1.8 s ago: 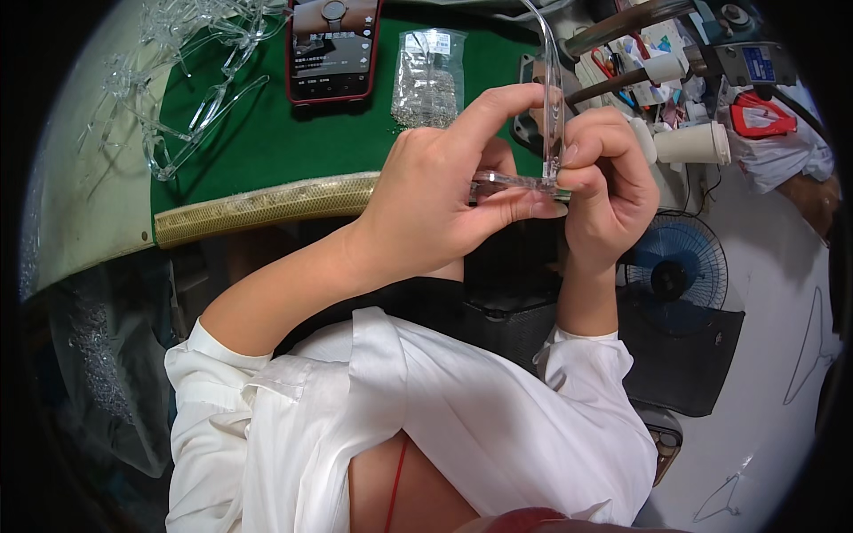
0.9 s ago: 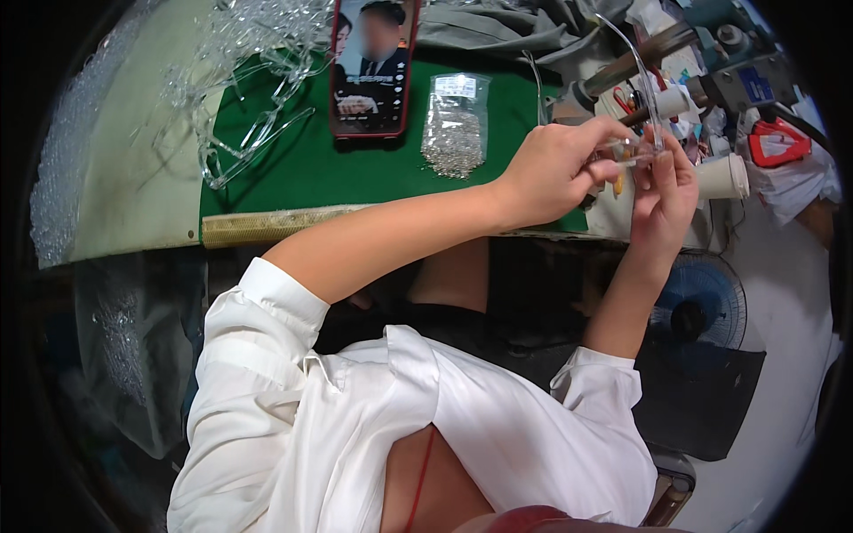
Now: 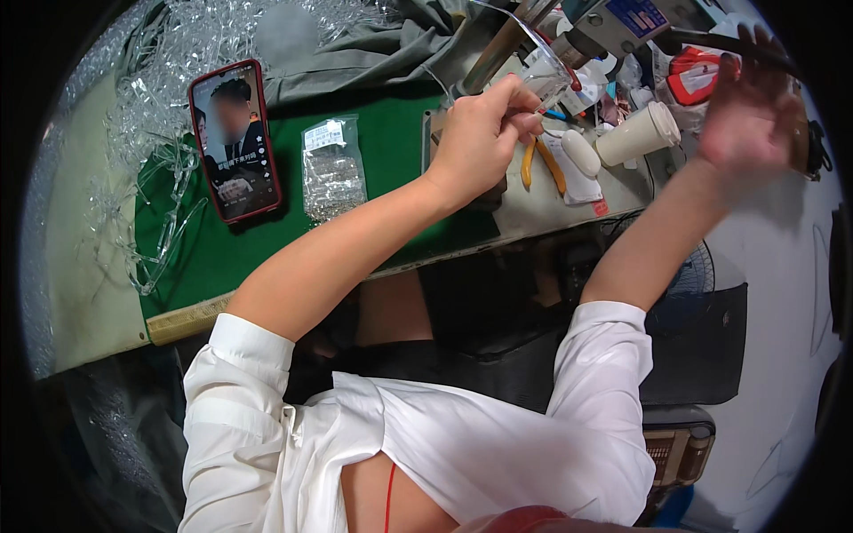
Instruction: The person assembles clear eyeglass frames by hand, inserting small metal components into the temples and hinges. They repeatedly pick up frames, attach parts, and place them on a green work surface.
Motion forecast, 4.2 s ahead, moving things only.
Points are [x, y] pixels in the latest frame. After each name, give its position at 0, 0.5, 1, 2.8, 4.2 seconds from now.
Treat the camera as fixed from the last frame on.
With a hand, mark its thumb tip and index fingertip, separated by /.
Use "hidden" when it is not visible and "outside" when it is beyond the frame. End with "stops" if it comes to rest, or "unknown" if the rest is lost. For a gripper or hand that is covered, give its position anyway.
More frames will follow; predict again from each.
clear eyeglass frame: [549, 88] [551, 93] [175, 337] [377, 278] [389, 284]
black press lever with red ball knob: [753, 51] [762, 51] [609, 69] stops
left hand: [531, 114]/[530, 111] [524, 124]/[524, 112] [140, 267]/[101, 231] [400, 297]/[370, 200] [416, 308]/[384, 205]

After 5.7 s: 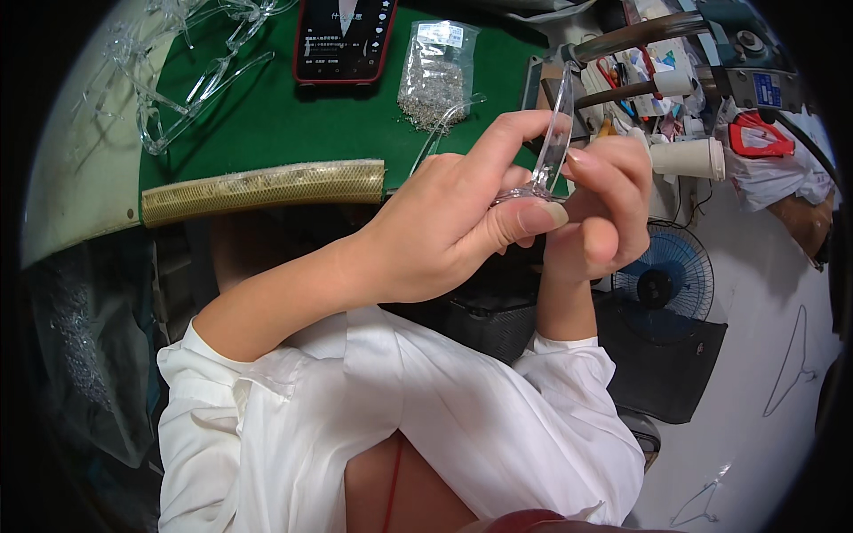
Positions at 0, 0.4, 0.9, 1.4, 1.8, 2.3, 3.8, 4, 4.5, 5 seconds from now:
clear eyeglass frame: [533, 184] [532, 178] [533, 174] [530, 174] [528, 175] [524, 171] [531, 170] [532, 170] [613, 134] [666, 100]
left hand: [564, 216]/[554, 130] [559, 206]/[549, 120] [560, 203]/[549, 119] [562, 202]/[554, 122] [559, 204]/[547, 124] [556, 199]/[547, 116] [558, 198]/[549, 115] [557, 200]/[549, 114] [586, 153]/[592, 109] [628, 120]/[605, 107]
right hand: [576, 263]/[563, 157] [524, 248]/[552, 144] [536, 268]/[549, 137] [550, 273]/[546, 135] [553, 259]/[548, 130] [512, 250]/[549, 144] [519, 265]/[555, 149] [519, 257]/[557, 147] [633, 146]/[609, 121] [681, 104]/[664, 94]

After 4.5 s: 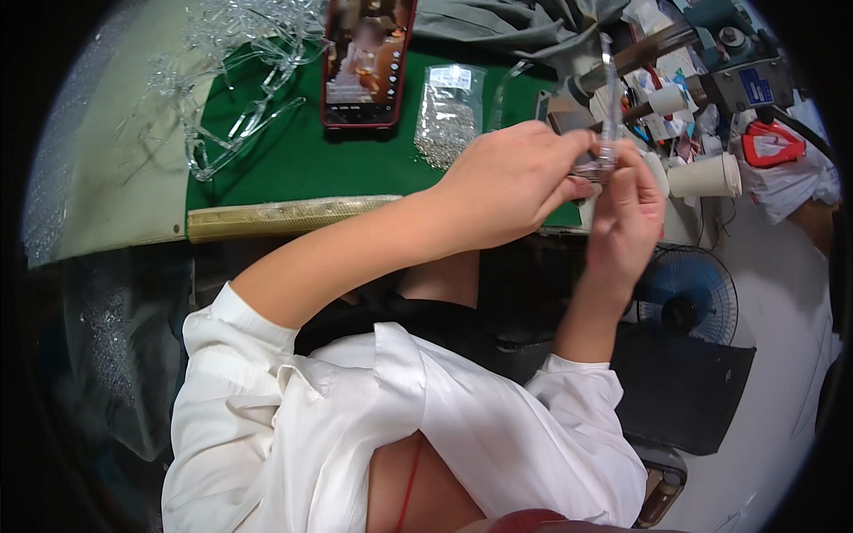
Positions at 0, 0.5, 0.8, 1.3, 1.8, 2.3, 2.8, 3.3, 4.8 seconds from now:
clear eyeglass frame: [594, 160] [643, 115] [650, 116] [654, 112] [618, 105] [122, 176] stops
clear eyeglass frame: hidden hidden hidden hidden hidden hidden [180, 67] hidden [359, 227]
left hand: [581, 181]/[585, 138] [629, 145]/[606, 134] [640, 141]/[617, 133] [644, 135]/[622, 131] [596, 140]/[594, 135] [75, 211]/[88, 205] [163, 49]/[155, 71] unknown
right hand: [622, 169]/[600, 148] [678, 120]/[663, 113] [686, 117]/[670, 115] unknown

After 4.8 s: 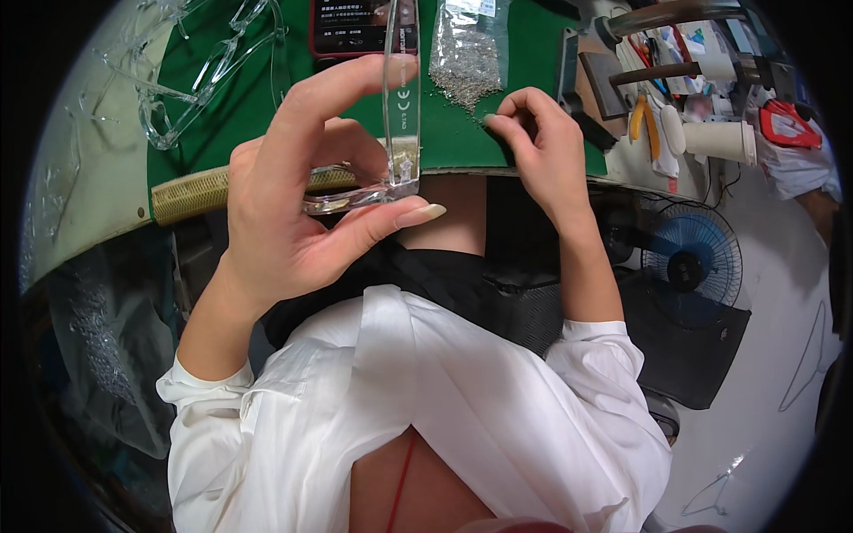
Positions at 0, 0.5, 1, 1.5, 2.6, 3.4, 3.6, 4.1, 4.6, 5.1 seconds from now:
clear eyeglass frame: [380, 184] [388, 186] [397, 189] [402, 194] [569, 171] [567, 171] [568, 171] [565, 172] [568, 171] [576, 167]
left hand: [412, 209]/[380, 64] [417, 215]/[391, 67] [425, 221]/[403, 75] [434, 229]/[420, 64] [563, 219]/[587, 111] [571, 217]/[586, 105] [572, 219]/[584, 105] [558, 209]/[577, 98] [562, 205]/[577, 97] [577, 205]/[584, 89]
right hand: [500, 115]/[507, 117] [499, 123]/[509, 123] [499, 128]/[510, 127] [498, 129]/[509, 129] [593, 165]/[611, 153] [600, 158]/[606, 147] [600, 161]/[610, 149] [593, 161]/[607, 143] [591, 158]/[608, 142] [614, 158]/[617, 141]

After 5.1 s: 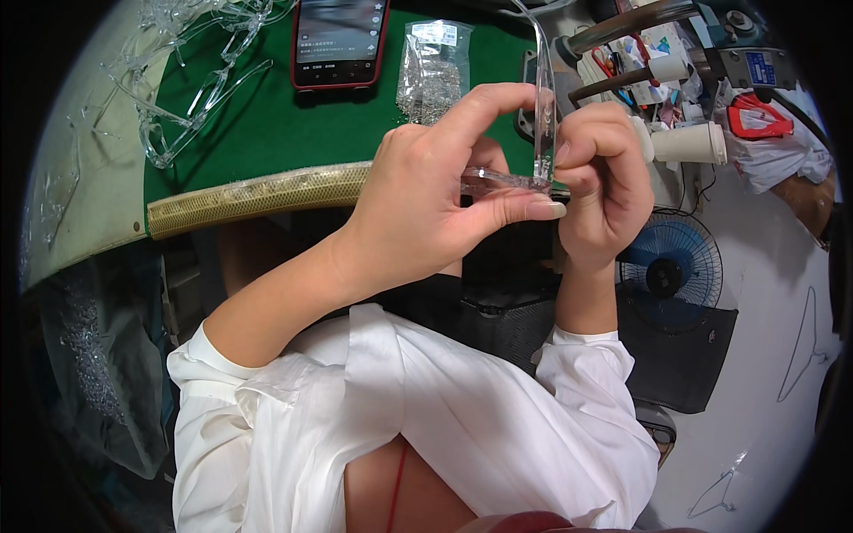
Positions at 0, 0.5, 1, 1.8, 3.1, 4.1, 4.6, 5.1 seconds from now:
clear eyeglass frame: [522, 176] [545, 146] [645, 81] [659, 76] [233, 177] [295, 184] [309, 190] [400, 185]
black press lever with red ball knob: hidden hidden hidden [791, 193] [797, 115] stops
left hand: [529, 212]/[528, 105] [550, 170]/[553, 79] [619, 107]/[626, 101] [643, 97]/[642, 94] [254, 205]/[269, 50] [314, 205]/[294, 61] [323, 218]/[300, 64] [441, 232]/[408, 52]
right hand: [553, 162]/[560, 148] [585, 137]/[555, 116] [667, 91]/[655, 77] [807, 200]/[799, 185] [467, 147]/[465, 141] [457, 152]/[461, 142] [464, 157]/[469, 152] [469, 155]/[479, 155]

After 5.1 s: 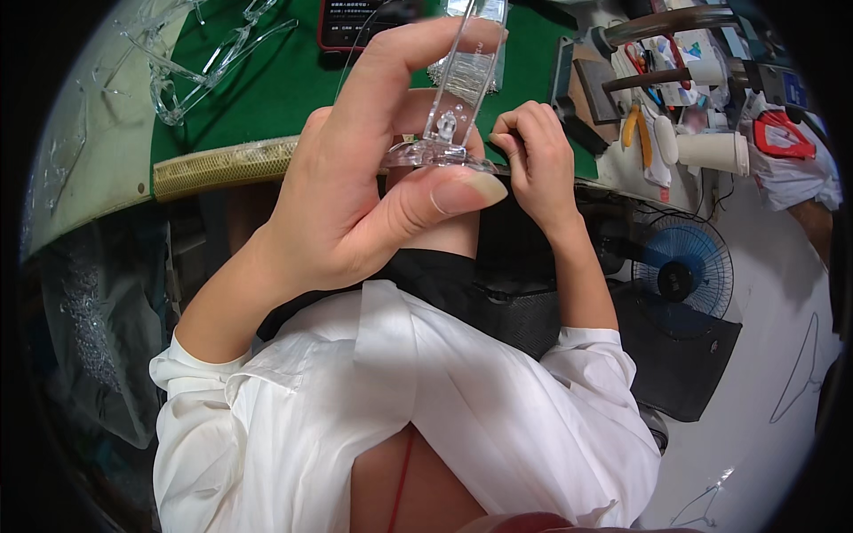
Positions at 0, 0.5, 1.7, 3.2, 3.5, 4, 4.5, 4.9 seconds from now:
clear eyeglass frame: [440, 149] [442, 145] [538, 187] [537, 178] [538, 174] [634, 104] [685, 80] [688, 84]
left hand: [486, 204]/[456, 12] [496, 198]/[469, 37] [546, 224]/[558, 103] [557, 215]/[553, 111] [566, 210]/[554, 103] [604, 124]/[601, 105] [666, 100]/[645, 89] [674, 99]/[650, 90]
right hand: [497, 134]/[507, 134] [514, 121]/[518, 123] [557, 172]/[578, 155] [568, 167]/[573, 151] [579, 168]/[575, 144] [661, 109]/[649, 91] [703, 85]/[703, 85] unknown

